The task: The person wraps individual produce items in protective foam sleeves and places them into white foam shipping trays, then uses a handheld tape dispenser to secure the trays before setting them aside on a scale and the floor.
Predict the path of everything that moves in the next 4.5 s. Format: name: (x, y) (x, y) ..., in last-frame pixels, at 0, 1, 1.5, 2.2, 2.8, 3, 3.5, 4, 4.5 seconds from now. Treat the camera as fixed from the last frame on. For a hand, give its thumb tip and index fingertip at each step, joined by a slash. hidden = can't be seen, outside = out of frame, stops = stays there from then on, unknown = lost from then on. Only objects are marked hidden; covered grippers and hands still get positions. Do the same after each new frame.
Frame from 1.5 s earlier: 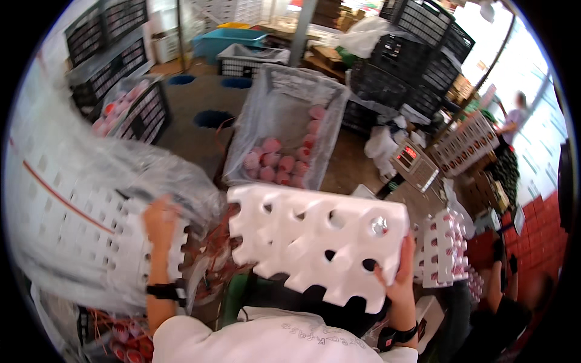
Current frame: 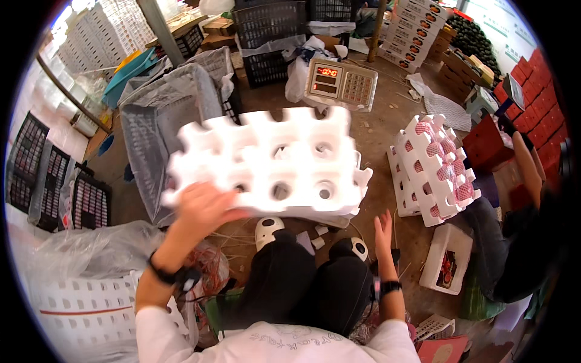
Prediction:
white foam tray: (263, 165) (321, 164) (321, 164) (321, 164) (315, 157) (324, 167) (320, 165) stops
tomato in pink foam net: hidden hidden (205, 169) (227, 189) (311, 154) (287, 137) (296, 146) (291, 144) (291, 144)
tomato in pink foam net: (184, 159) (184, 159) (184, 159) (184, 159) (184, 159) (184, 159) (184, 159) (185, 154) (235, 186)
left hand: (245, 212)/(231, 197) (204, 251)/(203, 237) (212, 175)/(207, 162) (216, 179)/(234, 171) (286, 195)/(288, 167) (288, 186)/(294, 179) (277, 177)/(280, 172) (189, 157)/(183, 146) (223, 175)/(221, 177)
right hand: (375, 218)/(387, 209) (459, 147)/(419, 100) (275, 203)/(271, 201) (225, 202)/(233, 175) (300, 175)/(325, 144) (294, 153)/(293, 125) (302, 162)/(299, 134) (284, 162)/(282, 148) (232, 186)/(236, 174)

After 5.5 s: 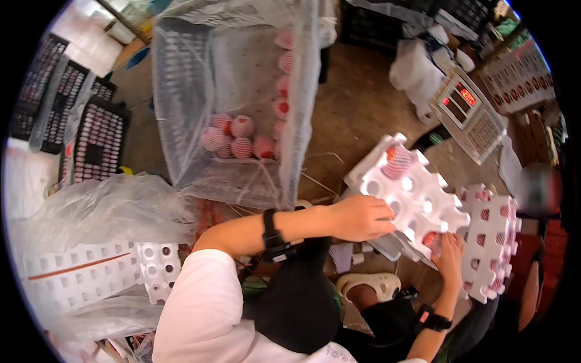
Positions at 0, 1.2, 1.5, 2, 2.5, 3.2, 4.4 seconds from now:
tomato in pink foam net: (241, 126) (299, 211) (306, 206) (424, 187) (419, 183) stops
tomato in pink foam net: (241, 147) (241, 147) (241, 147) (241, 147) (242, 143) (339, 194) (441, 204)
left hand: (379, 233)/(385, 228) (295, 207)/(287, 193) (305, 191)/(312, 166) (237, 150)/(238, 137) (239, 154)/(244, 132) (323, 231)/(330, 231) (230, 164)/(232, 152)
right hand: (435, 253)/(443, 235) (296, 229)/(302, 193) (292, 225)/(325, 176) (418, 203)/(430, 175) (363, 213)/(369, 192) (352, 208)/(346, 178) (437, 218)/(445, 193)

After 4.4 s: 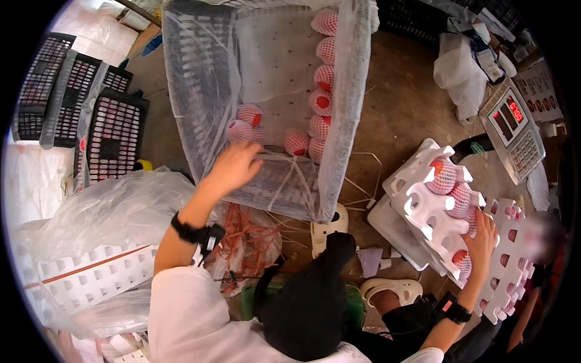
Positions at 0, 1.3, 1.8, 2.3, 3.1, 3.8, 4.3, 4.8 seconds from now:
tomato in pink foam net: (239, 132) (339, 235) (382, 246) (422, 199) (428, 208) stops
tomato in pink foam net: (249, 115) (249, 115) (249, 115) (250, 116) (398, 249) (436, 223) (461, 241) (492, 268)
tomato in pink foam net: (258, 136) (258, 136) (258, 136) (258, 136) (244, 138) (273, 180) (516, 332) (477, 235)
left hand: (258, 163)/(259, 149) (342, 231)/(350, 196) (356, 236)/(368, 205) (246, 127)/(258, 112) (244, 152)/(249, 130) (281, 210)/(272, 148) (515, 318)/(528, 294) (444, 229)/(454, 218)
right hand: (468, 233)/(479, 208) (331, 248)/(350, 200) (370, 270)/(391, 223) (423, 217)/(436, 187) (388, 271)/(411, 231) (441, 238)/(455, 216) (496, 333)/(532, 306) (470, 244)/(482, 237)

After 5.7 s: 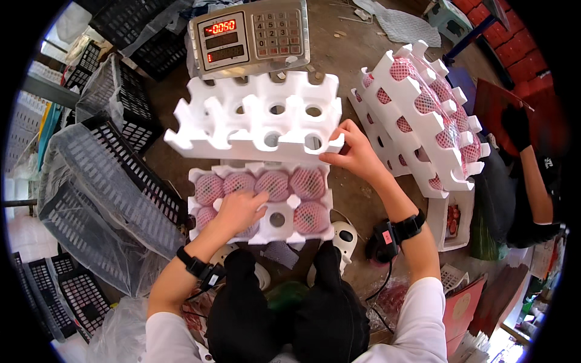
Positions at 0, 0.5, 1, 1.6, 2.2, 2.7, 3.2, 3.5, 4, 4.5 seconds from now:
white foam tray: (258, 120) (259, 168) (255, 175) stops
white foam tray: (261, 203) (177, 214) stops
tomato in pink foam net: (157, 224) (157, 224) (157, 224) (146, 258) (180, 245) (225, 145) (208, 154) stops
tomato in pink foam net: (92, 154) (92, 154) (92, 154) (92, 154) (92, 154) (92, 154) (93, 187) (141, 252) (165, 262) (352, 193)
left hand: (264, 210)/(261, 201) (227, 261)/(230, 250) (152, 244)/(146, 235) (140, 258)/(144, 243) (162, 273)/(157, 241) (112, 184)/(107, 177) (107, 192)/(80, 180) (154, 271)/(127, 253) (162, 262)/(161, 230) (153, 245)/(153, 224)
right hand: (320, 159)/(329, 143) (337, 223)/(348, 208) (469, 190)/(470, 160) (160, 278)/(139, 257) (186, 268)/(172, 225) (228, 162)/(223, 134) (148, 219)/(152, 204) (146, 268)/(141, 229) (175, 289)/(162, 241) (352, 212)/(352, 174)

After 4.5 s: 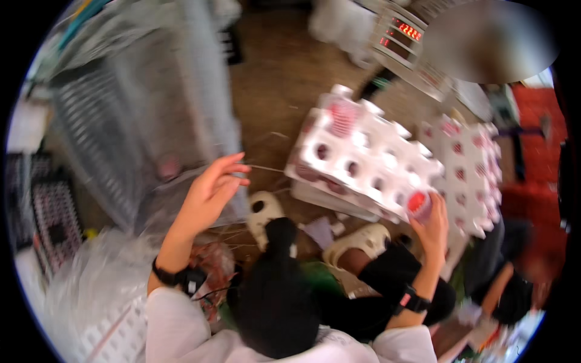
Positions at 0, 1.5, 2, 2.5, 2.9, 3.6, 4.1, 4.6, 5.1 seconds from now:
tomato in pink foam net: (418, 204) (404, 203) stops
tomato in pink foam net: (169, 167) (274, 211) (325, 143) (324, 148) stops
tomato in pink foam net: (194, 84) (194, 84) (194, 84) (182, 141) (273, 202) (299, 213) (360, 165) stops
tomato in pink foam net: (197, 108) (197, 108) (197, 108) (197, 108) (197, 108) (197, 108) (197, 108) (184, 130) (254, 201)
left hand: (235, 182)/(243, 155) (271, 202)/(274, 176) (189, 99)/(187, 88) (162, 128)/(172, 119) (263, 201)/(267, 175) (294, 209)/(299, 169) (197, 150)/(201, 136) (190, 135)/(178, 115) (252, 200)/(257, 174)
right hand: (416, 218)/(432, 192) (272, 236)/(277, 186) (326, 158)/(328, 127) (272, 209)/(276, 159) (271, 243)/(278, 175) (285, 242)/(300, 190) (357, 185)/(360, 152) (327, 189)/(328, 179) (255, 226)/(255, 174)

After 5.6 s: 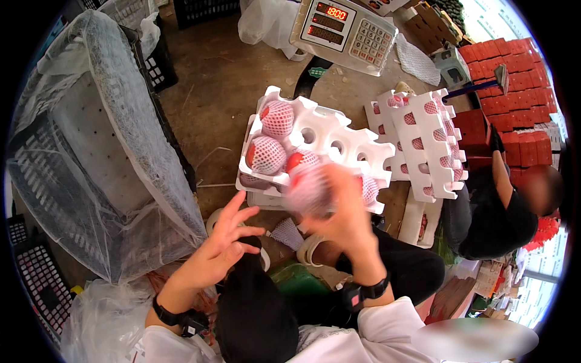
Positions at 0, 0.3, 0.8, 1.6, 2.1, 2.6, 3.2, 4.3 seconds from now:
tomato in pink foam net: (309, 192) (343, 144) stops
tomato in pink foam net: hidden hidden (165, 154) (201, 256) (266, 204) (315, 133) stops
tomato in pink foam net: (157, 189) (157, 189) (157, 189) hidden hidden hidden hidden (182, 172)
left hand: (241, 240)/(246, 197) (200, 236)/(206, 214) (174, 158)/(163, 139) (179, 240)/(193, 200) (229, 247)/(226, 189) (208, 231)/(210, 208) (242, 255)/(243, 241) (185, 183)/(182, 162)
right hand: (311, 218)/(324, 172) (345, 161)/(344, 130) (324, 177)/(320, 161) (210, 276)/(182, 236) (275, 228)/(273, 179) (340, 145)/(336, 109) (437, 247)/(439, 233) (453, 222)/(454, 210)

